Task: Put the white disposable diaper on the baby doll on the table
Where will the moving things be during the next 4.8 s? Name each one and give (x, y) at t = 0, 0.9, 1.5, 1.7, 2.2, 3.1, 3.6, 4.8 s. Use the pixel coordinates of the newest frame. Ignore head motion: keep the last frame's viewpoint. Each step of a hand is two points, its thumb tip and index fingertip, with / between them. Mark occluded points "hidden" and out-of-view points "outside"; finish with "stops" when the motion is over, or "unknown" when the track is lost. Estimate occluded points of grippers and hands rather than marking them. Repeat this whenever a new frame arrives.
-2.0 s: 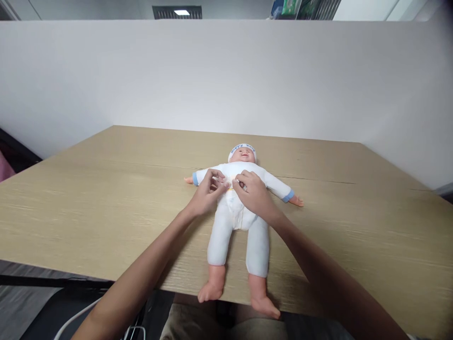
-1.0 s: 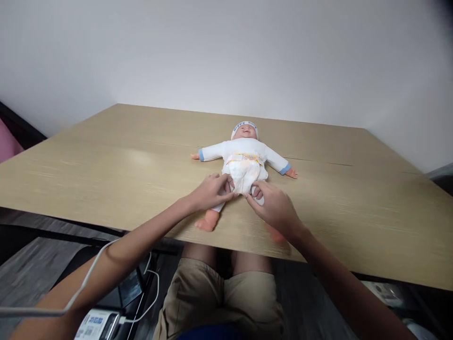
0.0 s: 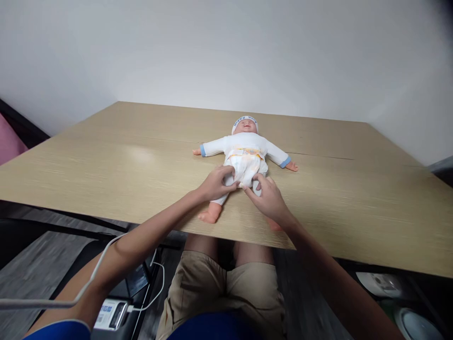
baby doll in white outfit: (246, 153) (246, 153) (246, 153) (246, 153) (244, 156) outside (240, 319) (231, 320)
white disposable diaper: (246, 166) (244, 170) (245, 169) (244, 170) (244, 170) outside (267, 335) outside
left hand: (239, 184)/(233, 181) (240, 177)/(240, 175) (228, 173)/(227, 170) (217, 165)/(216, 157) (220, 150)/(218, 140) outside/(220, 316) outside/(201, 307) outside
right hand: (244, 188)/(250, 184) (249, 181)/(252, 186) (255, 184)/(255, 183) (265, 176)/(265, 172) (265, 153)/(266, 148) (296, 302)/(260, 270) unknown

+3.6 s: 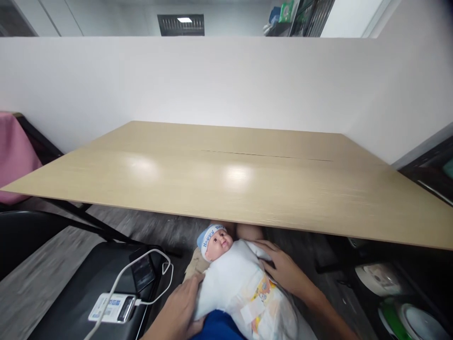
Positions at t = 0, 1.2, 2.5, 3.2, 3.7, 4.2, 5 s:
baby doll in white outfit: (241, 283) (233, 272) (243, 280) (233, 277) (230, 278) (229, 280) (229, 282)
white disposable diaper: (268, 310) (268, 321) hidden (263, 251) hidden hidden (259, 252)
left hand: (195, 318)/(207, 281) (264, 310)/(267, 309) (303, 329)/(287, 289) outside/(286, 299) (289, 317)/(284, 303) (294, 339)/(282, 306) outside/(284, 312)

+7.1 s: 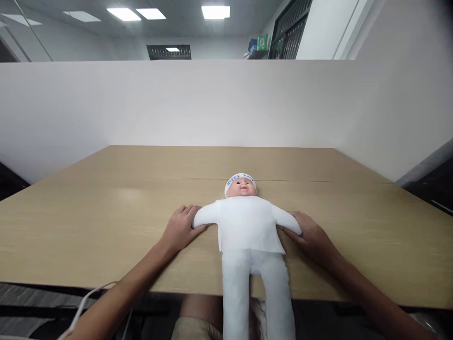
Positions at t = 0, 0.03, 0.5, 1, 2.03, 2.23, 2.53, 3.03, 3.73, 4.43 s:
baby doll in white outfit: (250, 241) (250, 237) (241, 197) (235, 176) stops
white disposable diaper: (259, 319) (259, 319) (259, 319) (259, 319) (259, 319) (259, 319) outside outside outside outside
left hand: (208, 223)/(203, 214) (208, 219)/(203, 211) (211, 187)/(205, 179) (207, 171)/(202, 164) (252, 331)/(254, 339) unknown
right hand: (283, 225)/(283, 218) (282, 222)/(281, 214) (271, 192)/(267, 183) (261, 174)/(263, 170) (303, 309)/(306, 327) (304, 337)/(302, 329) (281, 334)/(280, 332) outside outside (242, 292)/(236, 259)

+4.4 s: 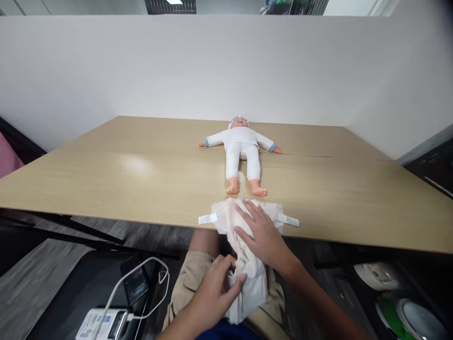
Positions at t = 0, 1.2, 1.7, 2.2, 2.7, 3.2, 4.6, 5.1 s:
baby doll in white outfit: (241, 144) (239, 138) (236, 129) (235, 128) (240, 136) (238, 153) stops
white disposable diaper: (246, 250) (246, 215) (242, 191) (239, 170) (242, 171) (242, 171) (242, 169) (242, 153)
left hand: (245, 274)/(241, 276) (253, 164)/(260, 160) (253, 121)/(254, 112) (253, 125)/(253, 117) (246, 154)/(248, 143) (213, 179)/(228, 173) (228, 177)/(231, 172) (227, 145)/(228, 147)
right hand: (238, 228)/(235, 207) (233, 206)/(230, 187) unknown

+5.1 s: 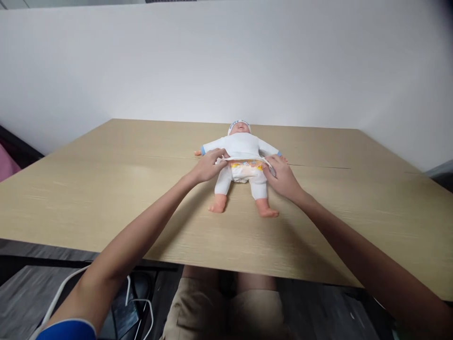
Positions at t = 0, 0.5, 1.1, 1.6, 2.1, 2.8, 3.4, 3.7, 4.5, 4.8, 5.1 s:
white disposable diaper: (245, 171) (240, 158) (240, 179) (240, 180) stops
left hand: (227, 162)/(228, 163) (229, 142)/(227, 147) (227, 163)/(224, 166) (233, 171)/(225, 166) (219, 172)/(214, 165) (223, 160)/(223, 159) (259, 173)/(257, 162) (264, 175)/(260, 167) (263, 182)/(260, 166) (262, 182)/(261, 156) (261, 182)/(262, 153)
right hand: (263, 165)/(258, 166) (251, 145)/(248, 149) (256, 164)/(257, 166) (251, 179)/(245, 165) (252, 179)/(246, 161) (262, 177)/(257, 162) (267, 181)/(274, 184) (266, 182)/(276, 185) (270, 169)/(277, 168) unknown

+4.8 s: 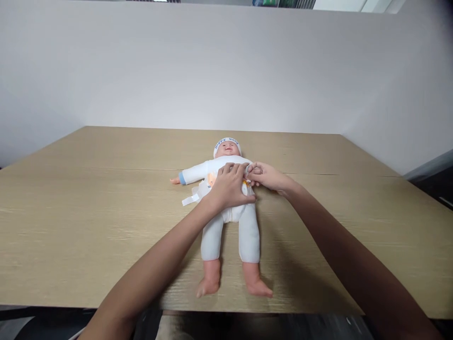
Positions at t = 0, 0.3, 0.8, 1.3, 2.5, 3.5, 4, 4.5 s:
left hand: (255, 198)/(253, 169) (254, 199)/(253, 166) (212, 181)/(215, 173) (200, 200)/(190, 201) (217, 175)/(214, 175) (229, 237)/(227, 234) (233, 223)/(221, 222) (230, 221)/(221, 223)

